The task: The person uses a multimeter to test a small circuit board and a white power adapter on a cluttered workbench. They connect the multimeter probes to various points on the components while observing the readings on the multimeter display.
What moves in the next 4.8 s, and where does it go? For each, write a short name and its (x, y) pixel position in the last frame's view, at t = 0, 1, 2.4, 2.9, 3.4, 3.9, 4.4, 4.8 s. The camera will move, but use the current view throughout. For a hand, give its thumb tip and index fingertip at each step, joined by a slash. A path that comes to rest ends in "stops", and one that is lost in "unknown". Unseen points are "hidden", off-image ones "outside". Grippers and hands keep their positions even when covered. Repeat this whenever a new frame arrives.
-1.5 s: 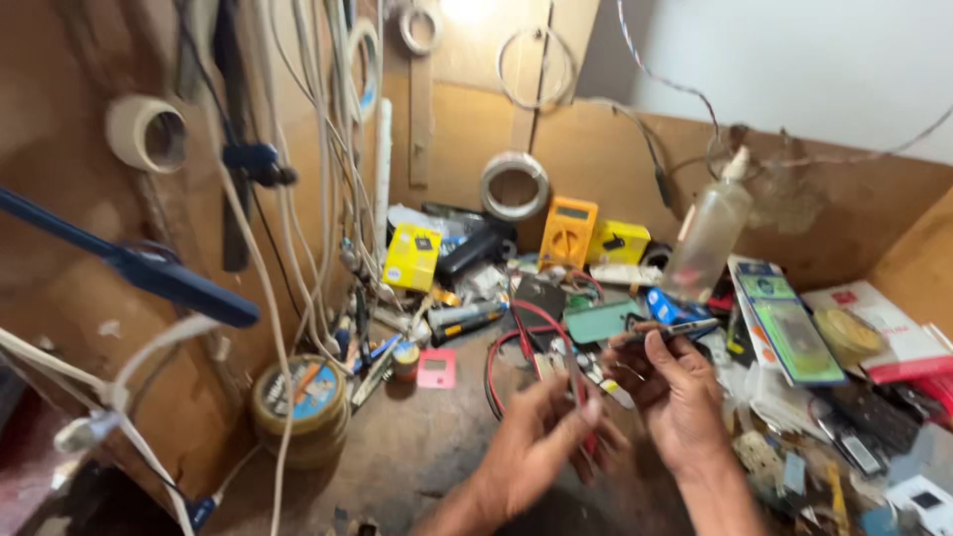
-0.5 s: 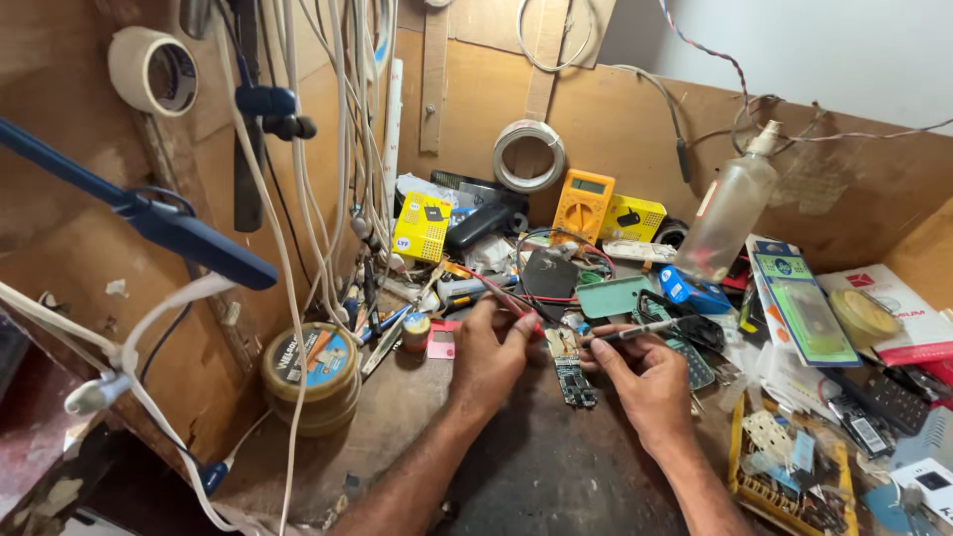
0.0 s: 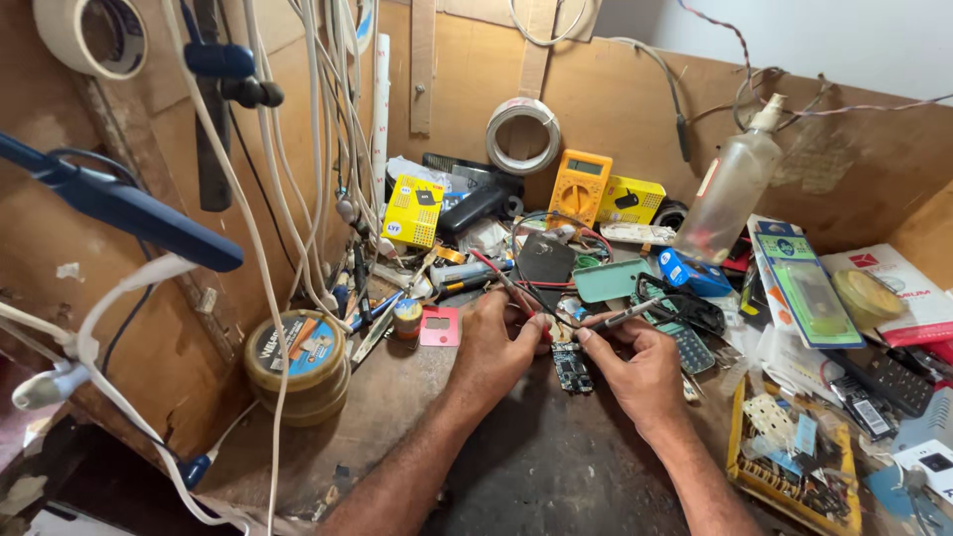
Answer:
left hand: (545, 318)/(536, 313) (539, 316)/(533, 309) (540, 315)/(535, 312) (539, 315)/(533, 312) (539, 316)/(532, 312) (540, 315)/(534, 311) (538, 315)/(533, 311) (521, 316)/(504, 320)
right hand: (583, 336)/(583, 327) (605, 330)/(602, 327) (598, 341)/(598, 340) (597, 340)/(597, 338) (591, 341)/(589, 329) (596, 334)/(593, 322) (591, 333)/(588, 321) (588, 331)/(584, 323)

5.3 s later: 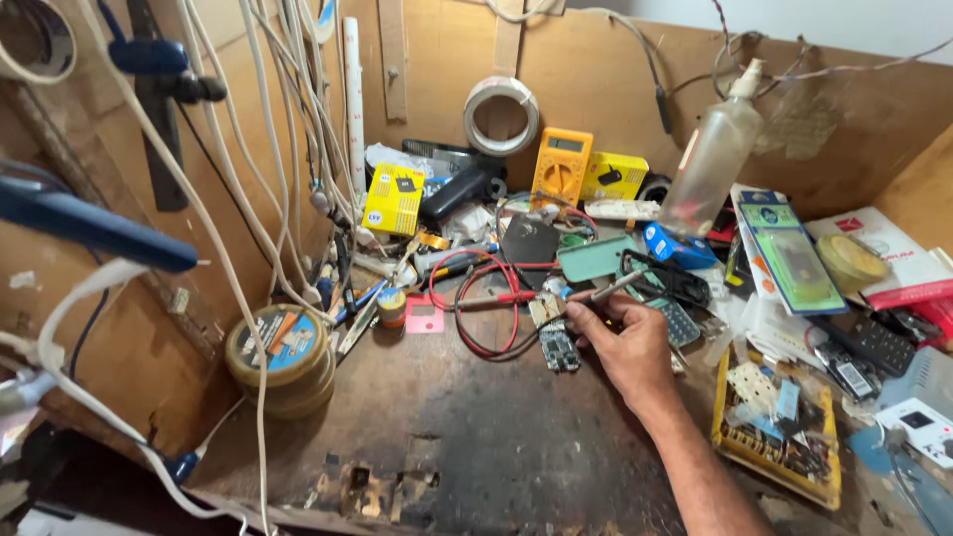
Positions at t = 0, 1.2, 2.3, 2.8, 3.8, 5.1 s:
red multimeter probe: (496, 301) (496, 301) (504, 236) (495, 233) (495, 276) (502, 283)
left hand: outside/(749, 530) (689, 433)/(703, 415) (493, 254)/(497, 247) (493, 236)/(502, 226) (520, 296)/(517, 285) (524, 297)/(507, 289)
right hand: (575, 308)/(572, 300) (570, 308)/(568, 303) (571, 305)/(568, 300) (588, 293)/(578, 287) (586, 295)/(581, 290) (579, 311)/(579, 306)

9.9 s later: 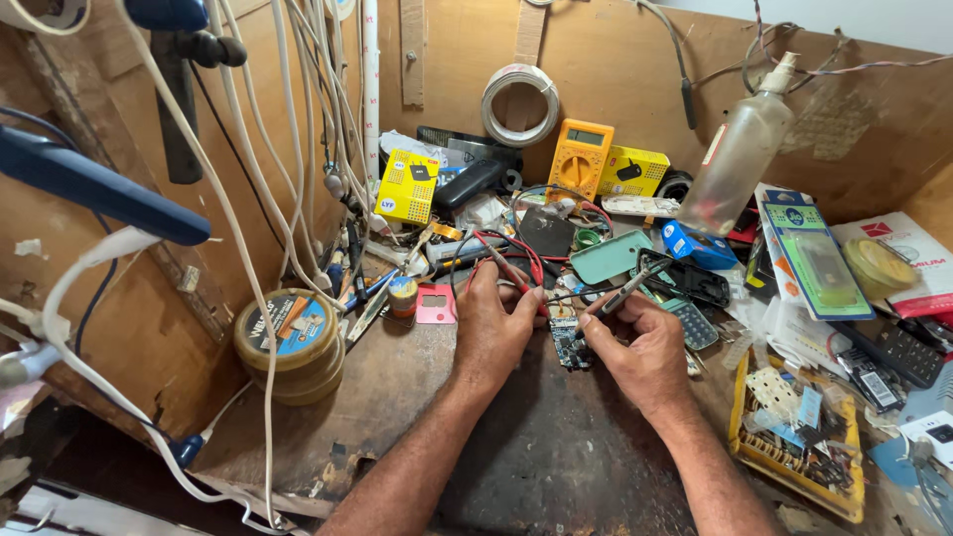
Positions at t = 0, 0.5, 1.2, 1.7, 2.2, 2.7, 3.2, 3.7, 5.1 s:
red multimeter probe: (511, 272) (511, 272) (511, 272) (510, 271) (511, 271) (509, 213) (571, 279) (604, 273) (523, 289)
black multimeter probe: (618, 298) (615, 299) (615, 298) (616, 297) (617, 297) (581, 277) (543, 280) (481, 248) hidden
left hand: (537, 291)/(522, 284) (536, 291)/(521, 281) (536, 290)/(520, 282) (537, 291)/(522, 282) (537, 291)/(522, 283) (520, 236)/(531, 235) (575, 283)/(575, 281) (488, 227)/(497, 249) (512, 328)/(494, 320)
right hand: (584, 320)/(589, 315) (583, 322)/(586, 316) (584, 321)/(588, 315) (581, 321)/(585, 314) (582, 321)/(586, 315) (595, 296)/(589, 278) (580, 308)/(570, 296) (600, 294)/(597, 286) (554, 351)/(584, 321)

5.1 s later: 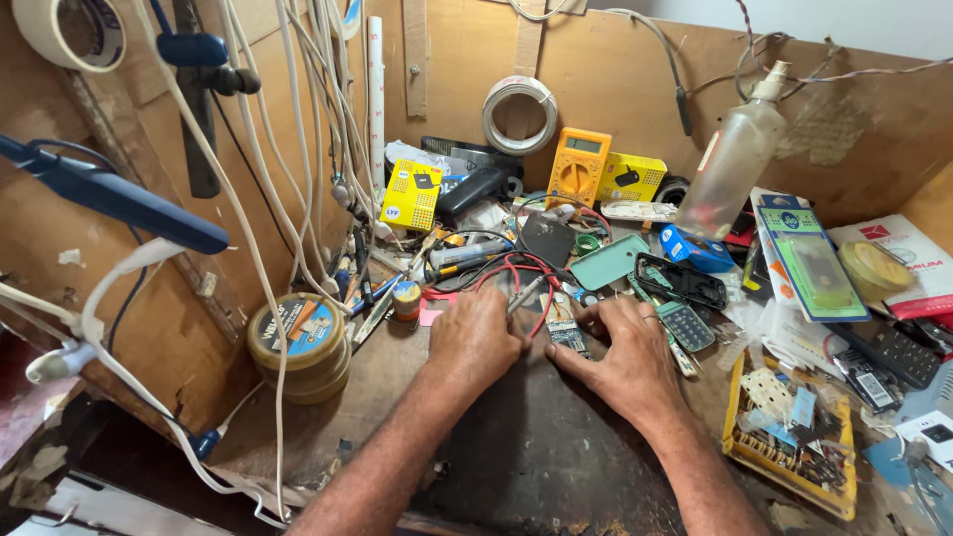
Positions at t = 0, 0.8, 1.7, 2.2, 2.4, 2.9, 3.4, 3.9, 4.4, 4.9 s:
red multimeter probe: (526, 293) (512, 275) (520, 293) (571, 262) (570, 267) (568, 270) (524, 259) (564, 306) (592, 291) (592, 283)
black multimeter probe: hidden hidden hidden hidden hidden hidden hidden (546, 243) (500, 221) (537, 266)
left hand: (515, 331)/(497, 323) (498, 300)/(490, 295) (522, 309)/(500, 305) (553, 291)/(543, 279) (547, 295)/(539, 281) (555, 299)/(535, 283) (509, 283)/(494, 273) (562, 247)/(575, 269) (512, 220)/(533, 247) (551, 278)/(550, 272)
right hand: (555, 354)/(585, 324) (573, 356)/(564, 320) (569, 346)/(577, 313) (573, 347)/(580, 310) (568, 352)/(577, 309) (569, 347)/(580, 303) (571, 339)/(579, 301) (581, 316)/(573, 301) (589, 304)/(580, 304) (585, 301)/(591, 292)

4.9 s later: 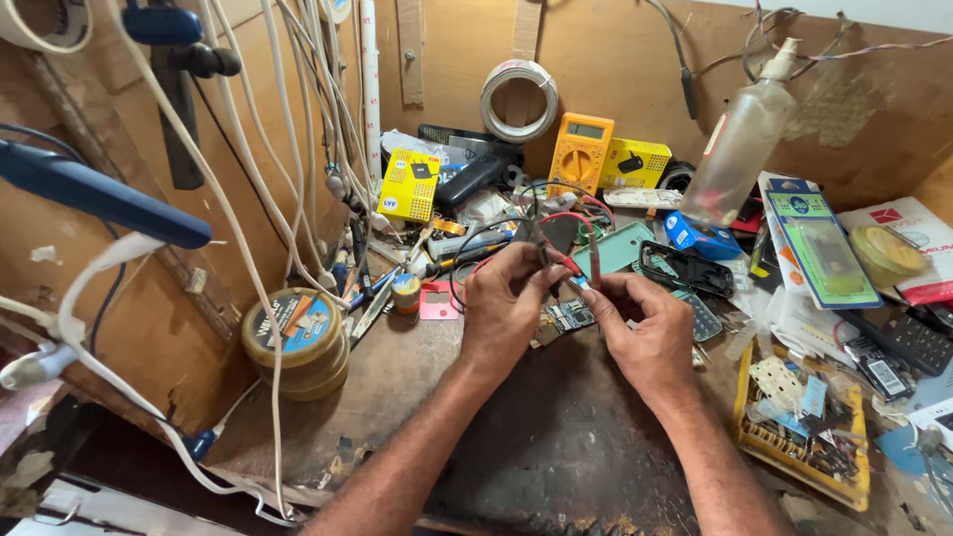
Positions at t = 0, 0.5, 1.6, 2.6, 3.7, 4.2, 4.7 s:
red multimeter probe: (596, 272) (609, 280) (609, 282) (639, 276) (639, 270) stops
black multimeter probe: (539, 256) (522, 267) (538, 271) (531, 270) (525, 266) stops
left hand: (553, 269)/(553, 262) (540, 275)/(532, 265) (552, 287)/(545, 272) (550, 282)/(538, 274) stops
right hand: (589, 291)/(594, 282) (595, 292)/(605, 287) (590, 294)/(600, 285) (624, 283)/(637, 276) (618, 284)/(629, 279) (613, 281)/(623, 273) (611, 282)/(620, 275)

